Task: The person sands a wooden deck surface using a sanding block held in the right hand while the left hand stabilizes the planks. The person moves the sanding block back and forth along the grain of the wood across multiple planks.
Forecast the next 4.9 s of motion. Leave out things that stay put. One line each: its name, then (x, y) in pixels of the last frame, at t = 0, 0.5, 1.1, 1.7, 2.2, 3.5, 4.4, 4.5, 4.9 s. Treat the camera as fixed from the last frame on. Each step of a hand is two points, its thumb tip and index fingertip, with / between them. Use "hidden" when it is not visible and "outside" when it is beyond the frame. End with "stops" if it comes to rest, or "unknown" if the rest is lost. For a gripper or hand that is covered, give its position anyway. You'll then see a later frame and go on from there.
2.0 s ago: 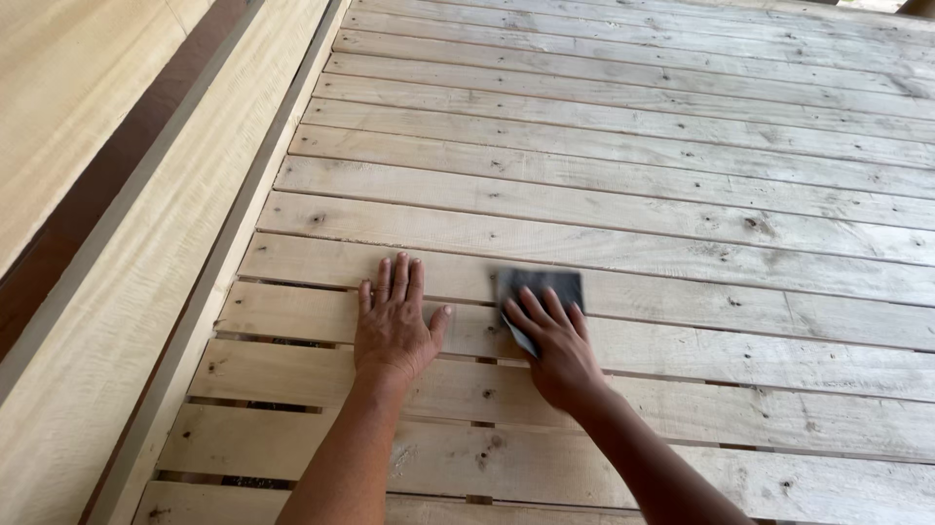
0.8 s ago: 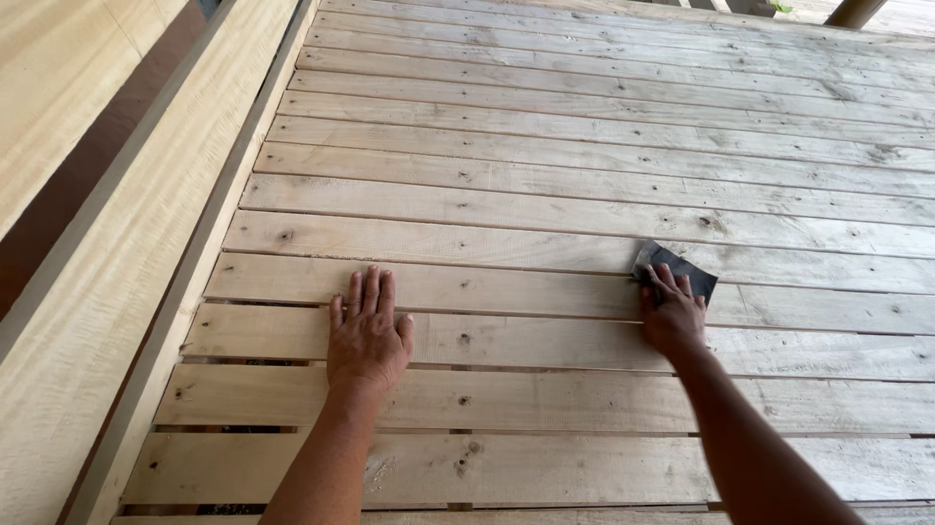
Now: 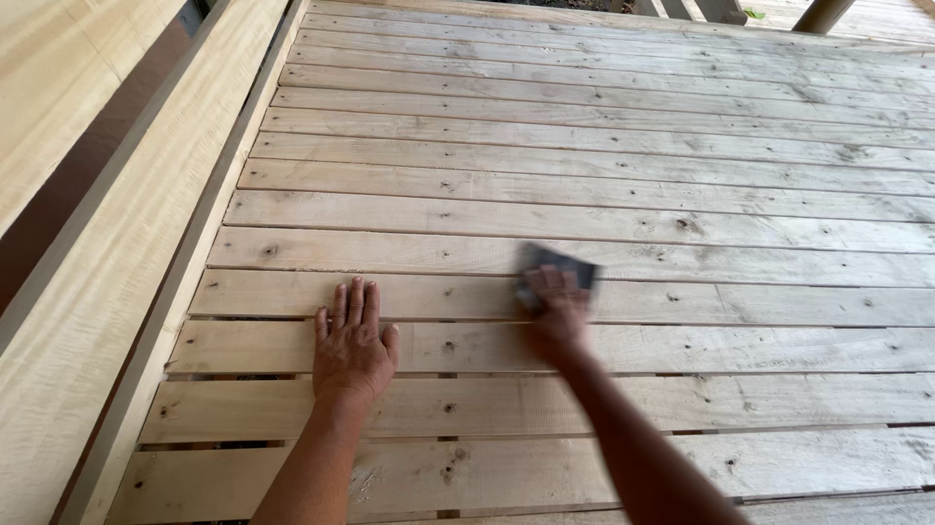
dark gray sandpaper sheet: (557, 277) (675, 276) (652, 296) (518, 335) (474, 335) (337, 304) (292, 326) (280, 297) (275, 324)
left hand: (391, 324)/(370, 281) (398, 323)/(372, 282) (397, 323)/(371, 281) (398, 323)/(373, 281) (401, 319)/(378, 278) (349, 321)/(344, 305) (332, 365)/(321, 315) (324, 321)/(314, 284) (308, 373)/(304, 322)
right hand: (528, 304)/(526, 270) (637, 284)/(644, 266) (619, 312)/(622, 284) (506, 386)/(490, 341) (474, 389)/(445, 338) (476, 310)/(492, 277) (463, 324)/(490, 286) stops

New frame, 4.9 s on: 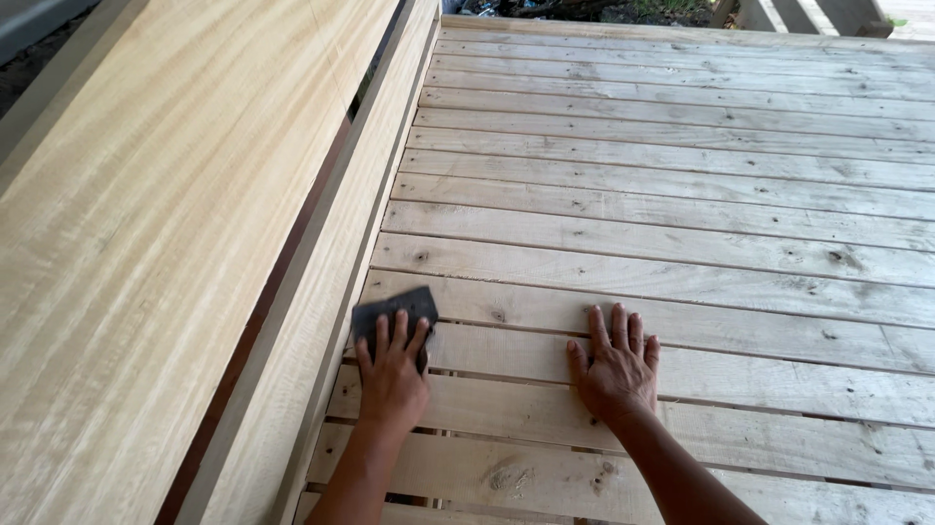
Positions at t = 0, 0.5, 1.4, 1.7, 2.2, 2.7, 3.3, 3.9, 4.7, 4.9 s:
dark gray sandpaper sheet: (394, 322) (410, 319) (457, 310) (508, 329) (513, 343) (501, 346) (555, 357) (547, 337) (541, 341) (535, 313)
left hand: (421, 371)/(419, 323) (432, 351)/(437, 319) (471, 337)/(480, 307) (523, 367)/(530, 324) (541, 394)/(538, 344) (527, 381)/(518, 337) (551, 401)/(568, 359) (576, 383)/(579, 339) (568, 381)/(549, 334) (551, 359)/(538, 305)
right hand: (571, 341)/(598, 305) (575, 338)/(602, 303) (589, 337)/(600, 304) (586, 337)/(599, 303) (586, 334)/(599, 302) (586, 331)/(597, 299) (665, 355)/(684, 324) (699, 370)/(714, 338) (671, 368)/(694, 337) (669, 372)/(695, 340)

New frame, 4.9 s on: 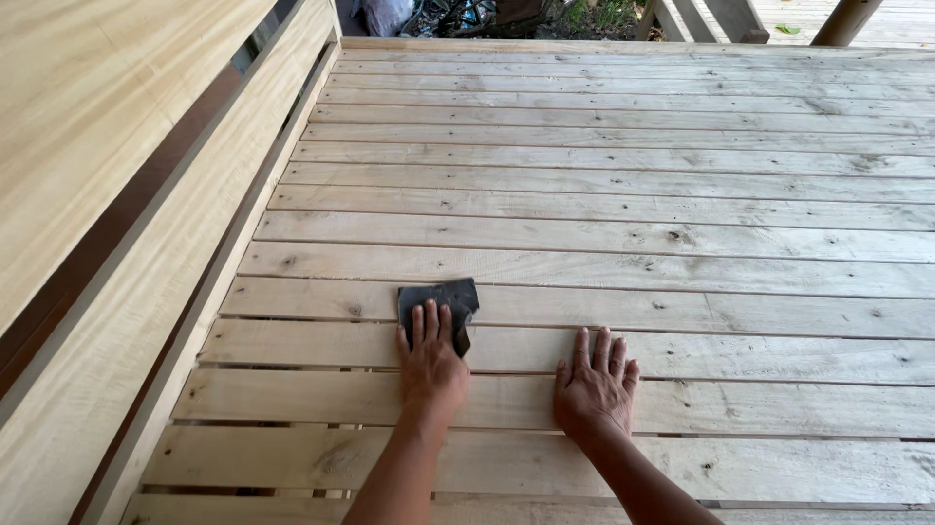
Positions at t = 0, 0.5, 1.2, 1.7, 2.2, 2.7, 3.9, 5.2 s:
dark gray sandpaper sheet: (437, 312) (439, 323) (424, 308) (426, 310) (427, 310) (407, 328) (292, 363) (266, 380)
left hand: (455, 356)/(440, 305) (462, 375)/(444, 323) (460, 338)/(430, 300) (445, 348)/(432, 305) (437, 343)/(431, 303) (422, 365)/(413, 322) (312, 409)/(299, 363) (271, 427)/(275, 381)
right hand: (563, 358)/(588, 326) (568, 357)/(593, 324) (567, 359)/(592, 327) (571, 355)/(594, 322) (570, 351)/(593, 316) (570, 348)/(593, 313) (575, 351)/(598, 316) (603, 353)/(623, 315)

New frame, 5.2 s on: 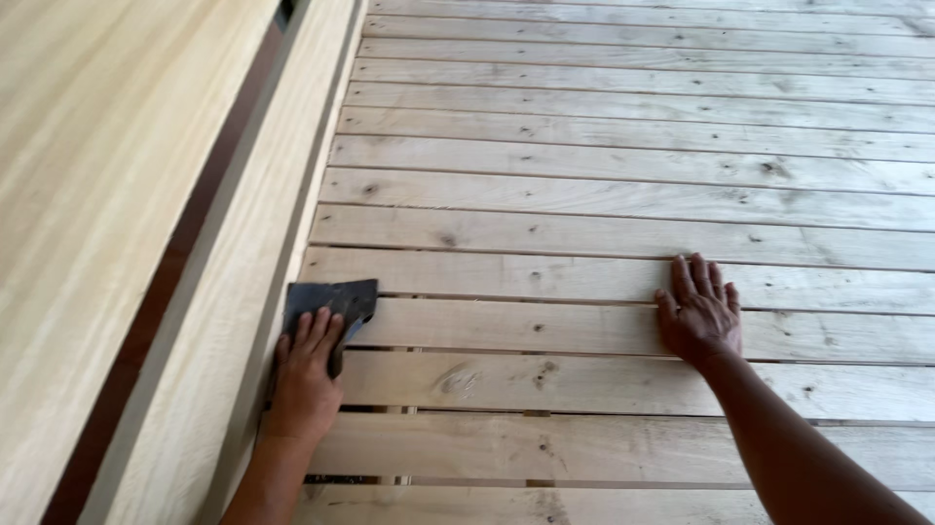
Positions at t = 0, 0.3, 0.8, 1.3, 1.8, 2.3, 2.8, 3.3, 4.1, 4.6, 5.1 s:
dark gray sandpaper sheet: (329, 312) (322, 278) (397, 290) (354, 288) (353, 305) (444, 285) (477, 265) (515, 279) (443, 276) (425, 274) (493, 279)
left hand: (337, 356)/(338, 313) (341, 325)/(332, 282) (433, 338)/(406, 295) (370, 329)/(364, 289) (364, 347)/(354, 306) (429, 332)/(446, 286) (468, 294)/(479, 283) (502, 305)/(520, 301) (426, 306)/(437, 294) (403, 309)/(413, 295) (469, 307)/(484, 302)
right hand: (660, 290)/(682, 252) (651, 288)/(674, 251) (644, 286)/(667, 250) (642, 287)/(666, 253) (645, 288)/(667, 254) (643, 289)/(665, 254) (647, 295)/(671, 259) (651, 299)/(674, 263) stops

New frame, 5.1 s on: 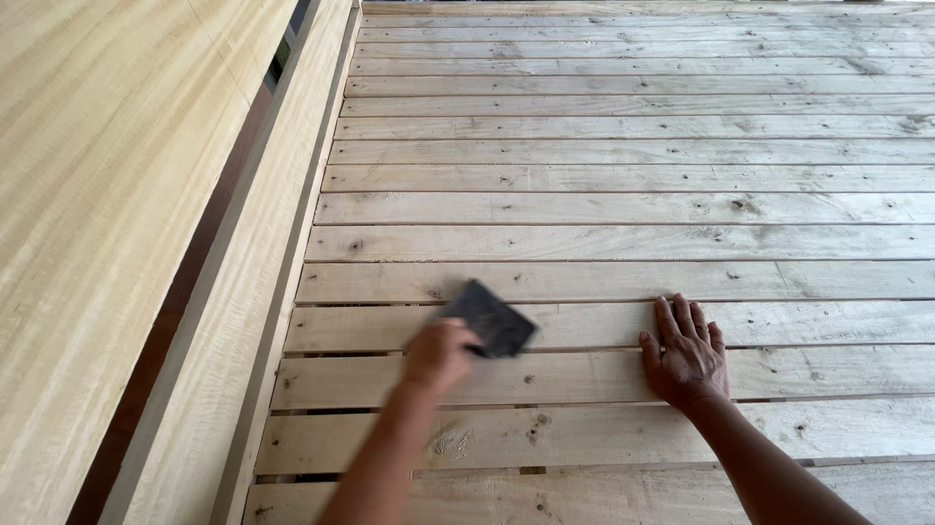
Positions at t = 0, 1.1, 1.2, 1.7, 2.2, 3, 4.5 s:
dark gray sandpaper sheet: (484, 321) (361, 298) (354, 278) (330, 332) (330, 305) (320, 326) (474, 358)
left hand: (461, 350)/(476, 344) (379, 330)/(377, 296) (378, 307)/(371, 274) (365, 371)/(351, 335) (351, 347)/(346, 304) (352, 346)/(334, 314) (502, 398)/(491, 354)
right hand: (645, 332)/(665, 295) (648, 340)/(668, 301) (649, 340)/(669, 302) (646, 338)/(667, 300) (644, 334)/(665, 297) (639, 329)/(659, 291) (616, 323)/(636, 288)

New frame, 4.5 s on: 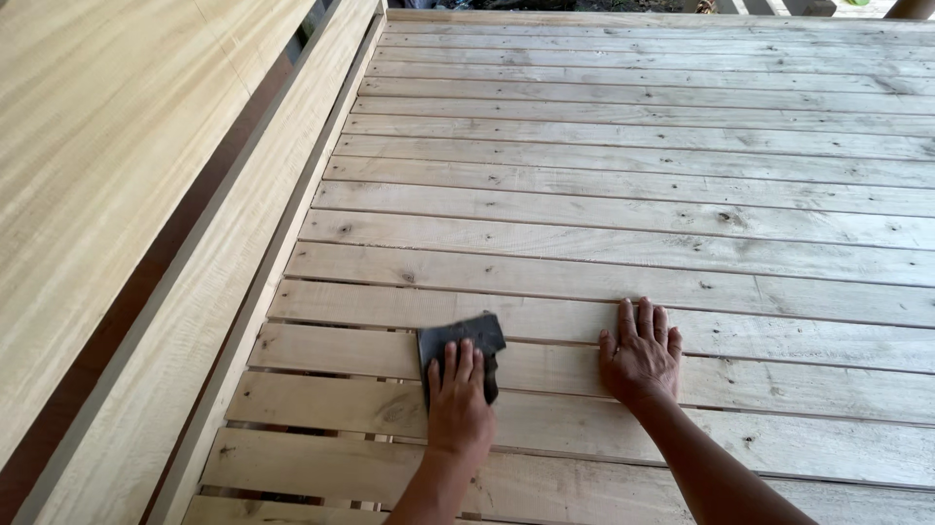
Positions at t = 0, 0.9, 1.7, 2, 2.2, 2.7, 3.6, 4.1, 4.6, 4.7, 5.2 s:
dark gray sandpaper sheet: (460, 351) (469, 341) (463, 339) (466, 354) (466, 345) (467, 367) (469, 294) (468, 301) (478, 266) (479, 268) (395, 333)
left hand: (483, 393)/(477, 349) (483, 382)/(478, 341) (476, 379)/(475, 337) (474, 390)/(476, 348) (477, 383)/(477, 340) (482, 407)/(479, 360) (490, 330)/(483, 291) (485, 336)/(481, 298) (491, 299)/(492, 267) (491, 300)/(491, 265) (401, 366)/(405, 327)

